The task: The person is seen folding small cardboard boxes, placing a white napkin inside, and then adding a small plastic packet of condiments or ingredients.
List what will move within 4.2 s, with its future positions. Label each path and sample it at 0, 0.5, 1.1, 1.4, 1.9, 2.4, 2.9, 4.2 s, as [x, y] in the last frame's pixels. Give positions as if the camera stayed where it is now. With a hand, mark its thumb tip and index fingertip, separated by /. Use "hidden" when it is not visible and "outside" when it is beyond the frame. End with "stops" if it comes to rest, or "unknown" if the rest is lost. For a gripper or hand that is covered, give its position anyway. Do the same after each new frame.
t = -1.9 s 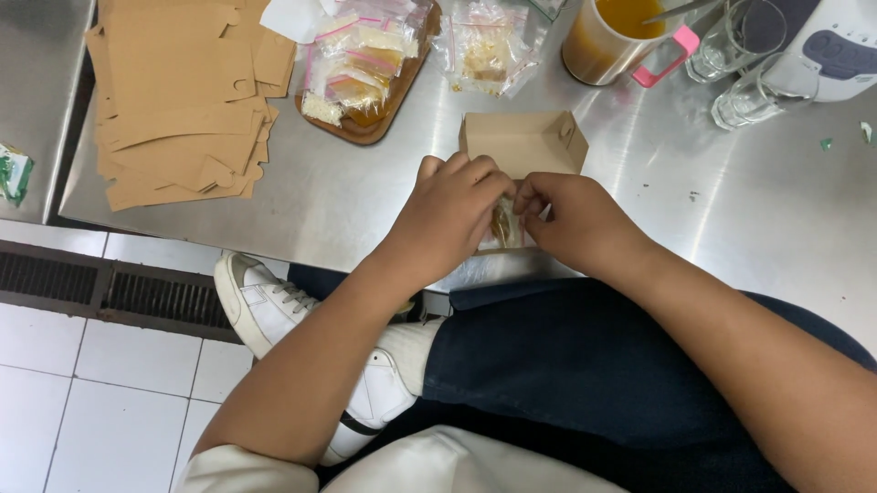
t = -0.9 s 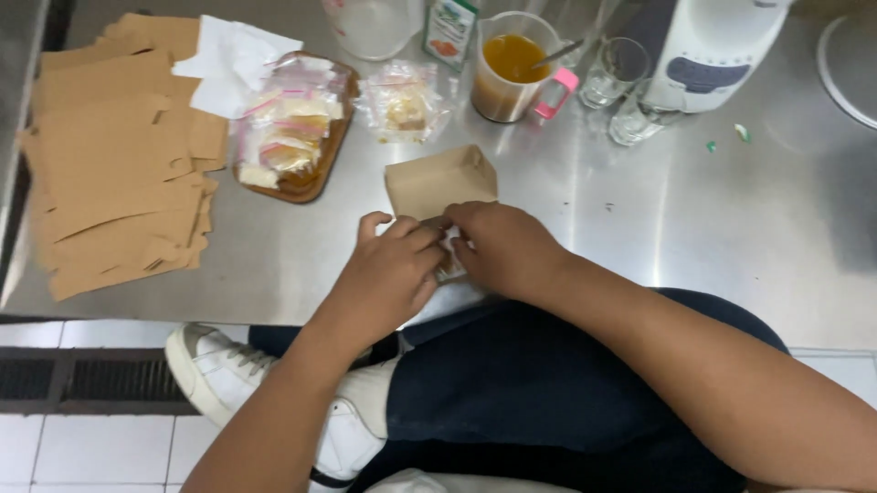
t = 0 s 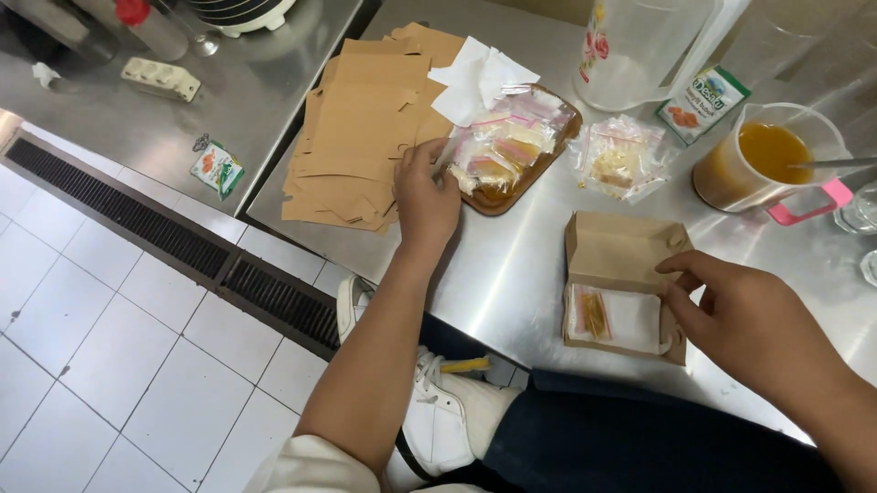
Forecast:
zip packet with yellow filling: [591, 314] [591, 314] [591, 314] [591, 314] [591, 314] [598, 321] [599, 321] [577, 285]
zip packet with white filling: [456, 153] [454, 156] [636, 293] [679, 255] [696, 263] [649, 305] stops
left hand: [441, 175]/[446, 144] [437, 154]/[446, 151] [593, 258]/[602, 253] [625, 316]/[617, 242] [628, 324]/[636, 272] [580, 306]/[607, 314] [581, 310]/[605, 317] [571, 257]/[586, 248]
right hand: [672, 295]/[663, 276] [677, 293]/[666, 279] [609, 334]/[600, 335] [634, 313]/[630, 321] [677, 303]/[654, 294] [634, 324]/[625, 326] [648, 318]/[624, 320] [643, 327]/[630, 324]

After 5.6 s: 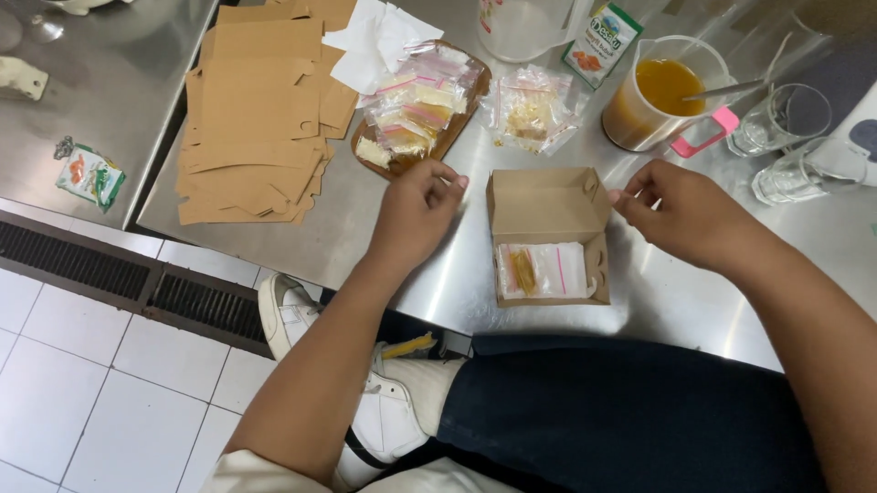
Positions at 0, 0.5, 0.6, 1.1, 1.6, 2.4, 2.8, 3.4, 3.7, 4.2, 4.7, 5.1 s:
small brown cardboard box: [548, 236] [534, 205] [531, 200] [532, 225] [536, 236] [508, 193] [508, 192] [513, 194] [516, 191] [512, 185] [518, 189] [532, 202]
left hand: [464, 182]/[460, 189] [464, 203]/[449, 137] [455, 211]/[446, 127] [447, 239]/[486, 174] [481, 295]/[511, 216] [504, 232]/[488, 164] [505, 228]/[481, 168] [510, 244]/[497, 171] [513, 222]/[496, 164] [510, 212]/[490, 163] [520, 229]/[497, 167] [506, 252]/[526, 201]
right hand: [610, 193]/[628, 203] [606, 193]/[596, 174] [603, 199]/[594, 174] [605, 219]/[583, 185] [602, 245]/[586, 213] [550, 198]/[545, 188] [553, 194]/[542, 188] [555, 195]/[549, 192] [529, 235]/[531, 230] [504, 248]/[503, 240] [500, 251]/[501, 251] [579, 262]/[573, 260]

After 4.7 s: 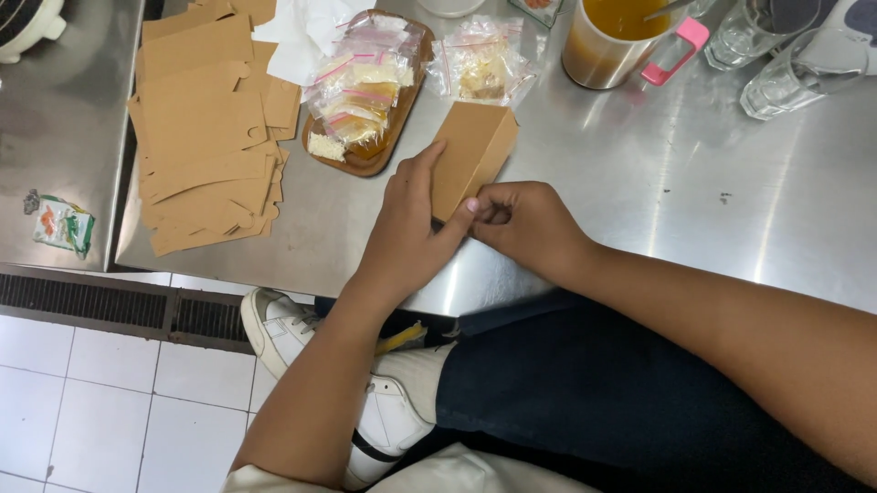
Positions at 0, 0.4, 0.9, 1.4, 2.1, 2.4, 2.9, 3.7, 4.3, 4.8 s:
small brown cardboard box: [473, 157] [491, 168] [490, 161] [485, 161] [509, 172] [547, 203] [773, 198] outside outside outside
left hand: [473, 202]/[441, 139] [470, 227]/[479, 170] [475, 235]/[481, 152] [454, 215]/[460, 127] [478, 210]/[470, 143] [522, 254]/[521, 178] [543, 239]/[539, 189] [546, 231]/[547, 186] [547, 231]/[543, 190] [550, 222]/[539, 184]
right hand: [467, 226]/[469, 226] [551, 223]/[548, 221] [554, 195]/[528, 163] [547, 210]/[535, 158] [552, 203]/[549, 157] [570, 235]/[547, 200] [800, 249]/[791, 218] outside outside outside

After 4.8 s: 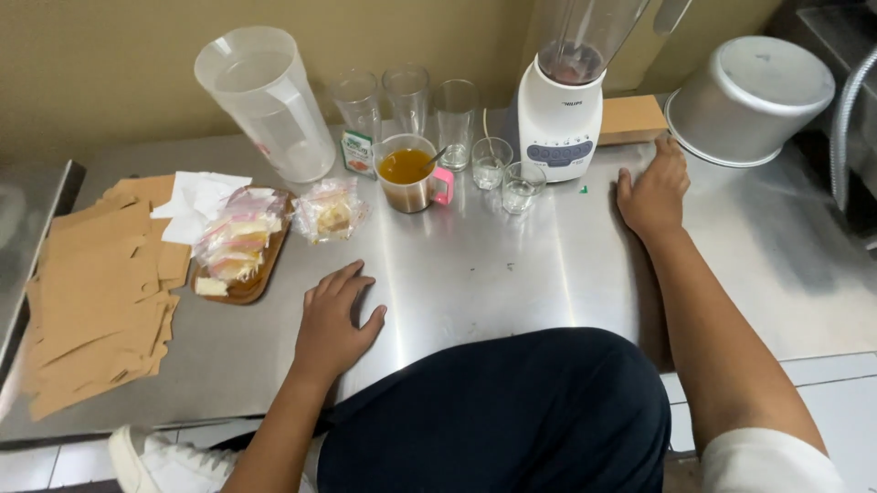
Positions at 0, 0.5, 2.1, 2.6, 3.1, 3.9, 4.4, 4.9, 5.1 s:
flat cardboard box blank: [96, 294] [96, 294] [96, 294] [96, 294] [96, 294] [96, 294] [96, 278] [78, 281] [47, 284]
left hand: [383, 308]/[373, 283] [350, 300]/[349, 281] [347, 327]/[337, 297] [338, 394]/[312, 340] [151, 309]/[90, 290] [152, 308]/[115, 297] [126, 313]/[120, 307] [94, 326]/[102, 307] [11, 362]/[21, 331]
right hand: [625, 173]/[657, 141] [644, 287]/[657, 259] [603, 307]/[651, 298] [575, 334]/[588, 319] unknown

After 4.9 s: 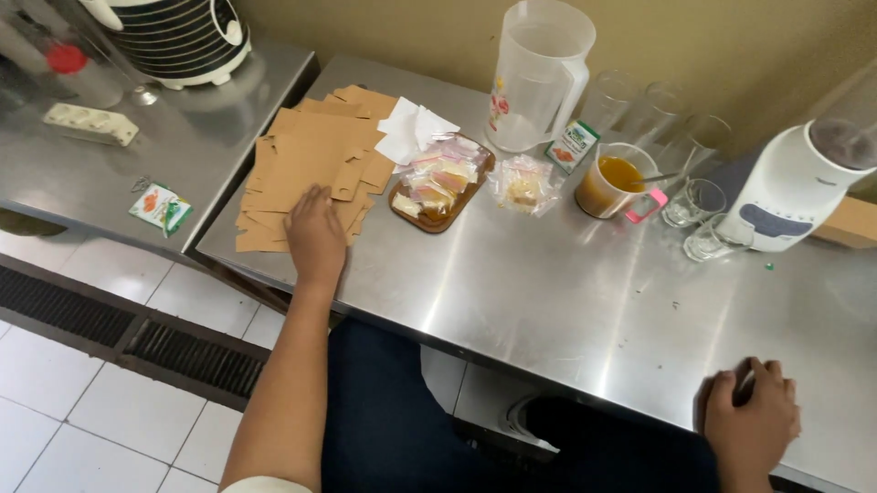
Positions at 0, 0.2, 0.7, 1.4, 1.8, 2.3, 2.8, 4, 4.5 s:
flat cardboard box blank: [318, 162] [325, 156] [458, 302] [588, 310] [583, 305] [583, 305] [576, 308] [580, 304] [561, 281]
left hand: [325, 204]/[330, 191] [290, 206]/[301, 185] [385, 266]/[399, 256] [507, 267]/[502, 234] [512, 295]/[507, 261] [510, 297]/[505, 264] [511, 299]/[503, 266] [635, 258]/[637, 217] [553, 257]/[559, 255]
right hand: [729, 375]/[749, 364] [730, 375]/[749, 363] [735, 379]/[747, 364] [736, 383]/[752, 367] [586, 354]/[582, 328] outside/[283, 464] [625, 340]/[635, 307] [639, 351]/[656, 330] [577, 346]/[611, 296]

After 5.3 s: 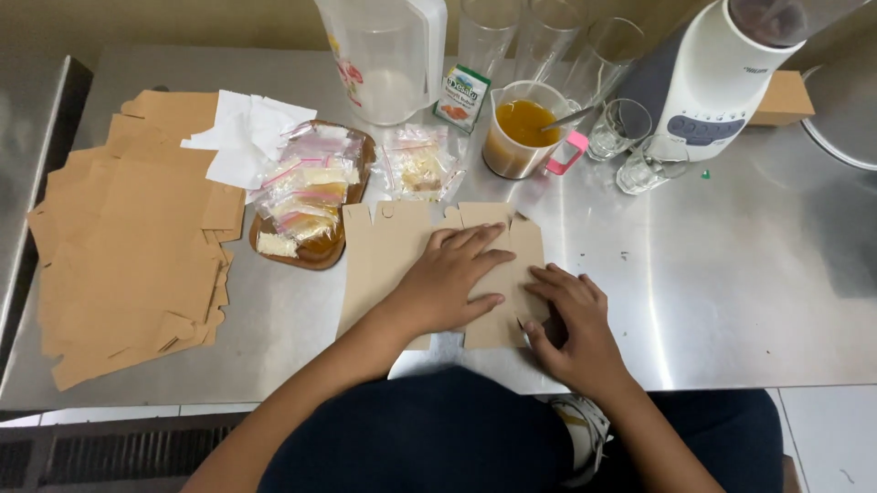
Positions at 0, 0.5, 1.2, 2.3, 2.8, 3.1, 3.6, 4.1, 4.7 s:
flat cardboard box blank: [441, 277] [440, 284] [443, 294] [441, 295] [436, 309] [444, 298] [444, 298] [446, 304] [444, 305]
left hand: [500, 300]/[509, 261] [503, 329]/[516, 281] [520, 344]/[525, 307] [531, 382]/[524, 328] [528, 359]/[523, 334] [531, 350]/[529, 321] [520, 340]/[526, 330] [520, 354]/[526, 330] [519, 356]/[520, 335]
right hand: [524, 327]/[525, 291] [542, 272]/[558, 243] [550, 285]/[547, 276] [552, 339]/[541, 328] [550, 361]/[528, 345] [551, 359]/[532, 337] [545, 359]/[531, 336] [548, 384]/[535, 361] [530, 384]/[520, 344]

